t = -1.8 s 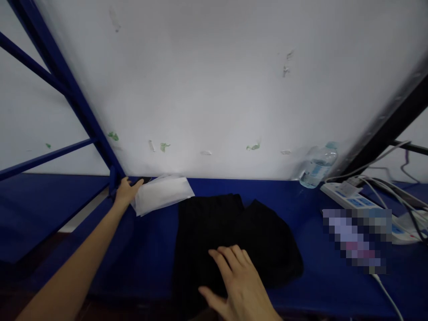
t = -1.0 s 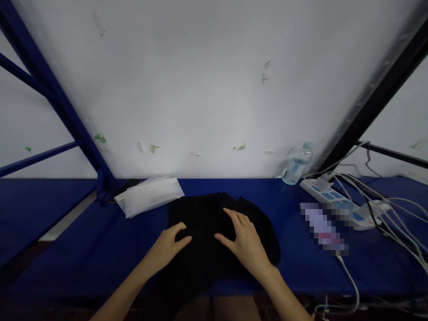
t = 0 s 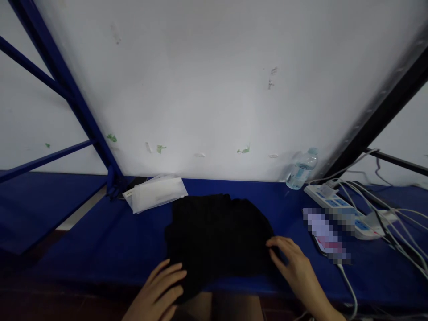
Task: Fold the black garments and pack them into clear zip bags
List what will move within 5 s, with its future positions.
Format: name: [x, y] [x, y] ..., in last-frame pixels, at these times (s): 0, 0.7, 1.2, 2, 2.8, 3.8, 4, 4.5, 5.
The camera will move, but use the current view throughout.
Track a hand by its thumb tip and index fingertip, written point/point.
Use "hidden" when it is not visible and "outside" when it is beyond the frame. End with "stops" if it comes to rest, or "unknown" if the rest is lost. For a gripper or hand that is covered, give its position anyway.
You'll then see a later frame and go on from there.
left hand: [172, 294]/[186, 288] [163, 242]/[170, 227] [173, 202]/[171, 203] [219, 216]/[225, 201] [207, 223]/[212, 208] [191, 233]/[197, 217] unknown
right hand: [272, 247]/[268, 244] [237, 218]/[230, 210] [233, 191]/[233, 189] [234, 220]/[240, 206] [242, 242]/[245, 223] [248, 237]/[248, 221] stops

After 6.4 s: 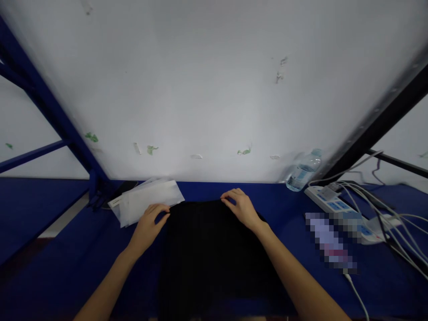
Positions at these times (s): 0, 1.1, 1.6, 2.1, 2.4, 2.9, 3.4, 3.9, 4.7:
black garment: [211, 251] [216, 252] [216, 255] [216, 247] [213, 237] [217, 236] [219, 234] [206, 236] [197, 241]
right hand: [224, 200]/[222, 202] [264, 251]/[259, 243] [263, 275]/[255, 266] [266, 258]/[264, 257] [251, 214]/[253, 215] [267, 225]/[268, 225] [254, 210]/[256, 210] [231, 221]/[238, 218] [176, 267]/[182, 237]

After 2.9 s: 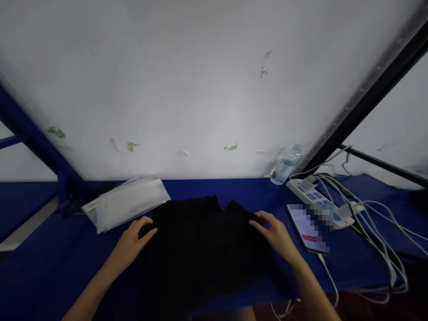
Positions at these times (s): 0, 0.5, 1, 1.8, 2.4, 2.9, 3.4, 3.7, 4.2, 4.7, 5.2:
black garment: [204, 234] [205, 232] [191, 235] [181, 241] [189, 237] [185, 236] [187, 237] [188, 229] [188, 223] [188, 220] [178, 222]
clear zip bag: [132, 203] [132, 203] [132, 203] [132, 203] [134, 200] [133, 200] [180, 216] [179, 212] [180, 215] [185, 217] [180, 220]
left hand: [157, 226]/[155, 224] [159, 226]/[163, 226] [159, 228]/[164, 230] [161, 222]/[166, 230] [137, 215]/[135, 209] [141, 208]/[141, 213] [185, 232]/[189, 235] [179, 224]/[181, 227] [185, 232]/[191, 235] [186, 234]/[192, 237] [180, 245]/[182, 248]
right hand: [252, 219]/[253, 219] [240, 206]/[242, 205] [218, 218]/[225, 214] [159, 272]/[166, 239] [189, 226]/[199, 220] [183, 231]/[187, 219] [195, 230]/[192, 216] [197, 233]/[192, 224] [191, 224]/[187, 226] [190, 235]/[191, 233] [193, 239]/[190, 243]

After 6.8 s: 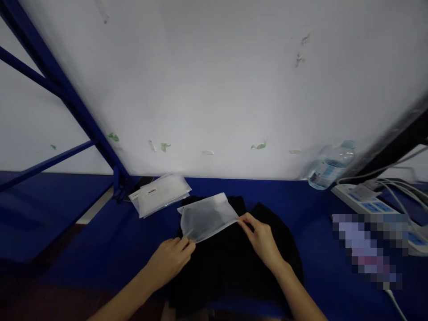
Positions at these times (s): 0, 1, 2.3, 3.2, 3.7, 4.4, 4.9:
black garment: [208, 219] [207, 219] [271, 187] stops
black garment: hidden hidden [219, 247] [228, 247] [228, 247] [225, 235] [230, 233]
clear zip bag: [208, 219] [207, 219] [274, 188] stops
left hand: [186, 248]/[192, 246] [190, 248]/[196, 249] [184, 203]/[185, 199] [190, 234]/[200, 222] [182, 320]/[204, 287] [181, 221]/[176, 228] [186, 216]/[184, 217]
right hand: [240, 220]/[236, 223] [223, 208]/[230, 215] [234, 196]/[234, 194] [259, 201]/[260, 203] [281, 244]/[273, 237] [271, 217]/[273, 221] [284, 224]/[287, 225]

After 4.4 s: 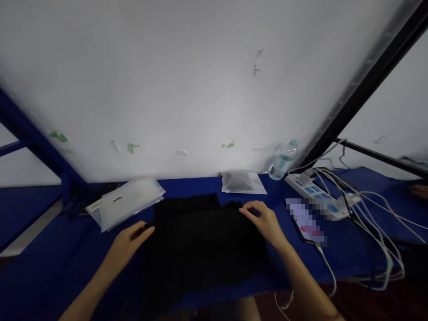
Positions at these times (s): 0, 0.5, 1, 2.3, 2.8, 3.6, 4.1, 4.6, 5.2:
black garment: [201, 234] [206, 231] [209, 233] [189, 235] [208, 231] [195, 233] [199, 233] [196, 234] [192, 236]
clear zip bag with barcode label: [130, 202] [130, 202] [130, 202] [130, 202] [130, 202] [130, 202] [129, 198] [147, 198] [186, 215]
left hand: [154, 227]/[149, 236] [160, 222]/[158, 222] [163, 235]/[159, 209] [157, 226]/[158, 217] [178, 227]/[180, 222] [184, 236]/[185, 224] [144, 207]/[143, 202] [151, 205]/[152, 208] [187, 231]/[192, 230]
right hand: [241, 209]/[243, 212] [252, 213]/[254, 214] [249, 208]/[251, 213] [214, 217]/[220, 218] [231, 209]/[235, 208] [203, 222]/[205, 216] [197, 221]/[204, 218] [192, 228]/[197, 221] [197, 231]/[194, 229]

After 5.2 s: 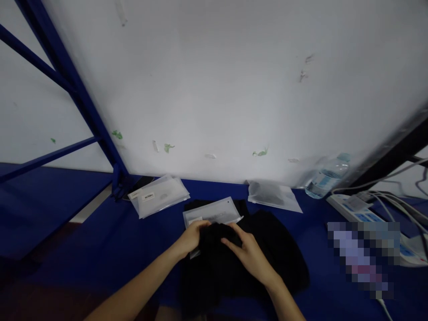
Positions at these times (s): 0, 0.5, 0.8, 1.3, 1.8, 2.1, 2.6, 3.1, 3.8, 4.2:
black garment: [218, 239] [220, 226] [219, 223] [216, 221] [216, 217] [215, 217] [213, 218] [215, 217] [214, 221] [237, 202]
clear zip bag with barcode label: [211, 217] [213, 217] [214, 216] [212, 214] [214, 217] [213, 217] [211, 218] [213, 217] [212, 221] [235, 204]
left hand: [212, 233]/[216, 233] [215, 234]/[220, 237] [214, 235]/[216, 240] [210, 233]/[211, 237] [212, 241]/[218, 227] [209, 247]/[221, 234] [242, 229]/[242, 226] [202, 240]/[209, 244] [188, 239]/[197, 222] [193, 247]/[196, 224]
right hand: [224, 236]/[220, 233] [226, 239]/[219, 232] [228, 226]/[222, 233] [228, 241]/[227, 242] [223, 231]/[217, 228] [249, 225]/[244, 219] [245, 224]/[239, 222] [244, 224]/[240, 224] [229, 208]/[234, 215] [253, 195]/[251, 197]

